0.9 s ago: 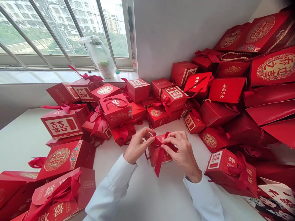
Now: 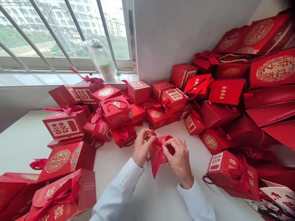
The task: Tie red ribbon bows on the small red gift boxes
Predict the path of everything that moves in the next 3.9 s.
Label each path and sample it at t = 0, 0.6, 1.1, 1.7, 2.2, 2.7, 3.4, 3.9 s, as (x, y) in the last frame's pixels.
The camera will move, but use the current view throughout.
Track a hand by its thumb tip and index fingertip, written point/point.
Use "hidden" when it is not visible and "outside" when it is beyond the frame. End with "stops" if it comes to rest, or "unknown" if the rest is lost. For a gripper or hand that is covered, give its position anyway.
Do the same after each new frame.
small red gift box with ribbon bow: (160, 152) (160, 152) (160, 152) (161, 152) (166, 153) stops
left hand: (155, 136)/(153, 134) (157, 140)/(155, 134) (156, 138)/(157, 136) (154, 138)/(156, 136) (165, 146)/(168, 146) (167, 146)/(167, 148) (164, 143)/(162, 146) (162, 140)/(160, 145)
right hand: (165, 146)/(164, 149) (166, 145)/(165, 149) (166, 145)/(164, 148) (168, 145)/(166, 147) (168, 137)/(168, 135) (166, 137)/(167, 139) (166, 137)/(167, 139) (172, 134)/(171, 134)

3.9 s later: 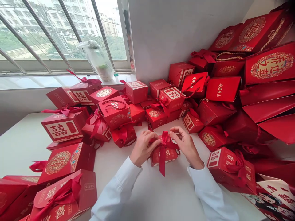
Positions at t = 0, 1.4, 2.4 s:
small red gift box with ribbon bow: (164, 152) (163, 151) (163, 160)
left hand: (161, 139)/(159, 143) (150, 147)/(151, 145) (127, 146)/(135, 130)
right hand: (170, 133)/(170, 132) (172, 139)/(166, 138) (188, 137)/(180, 120)

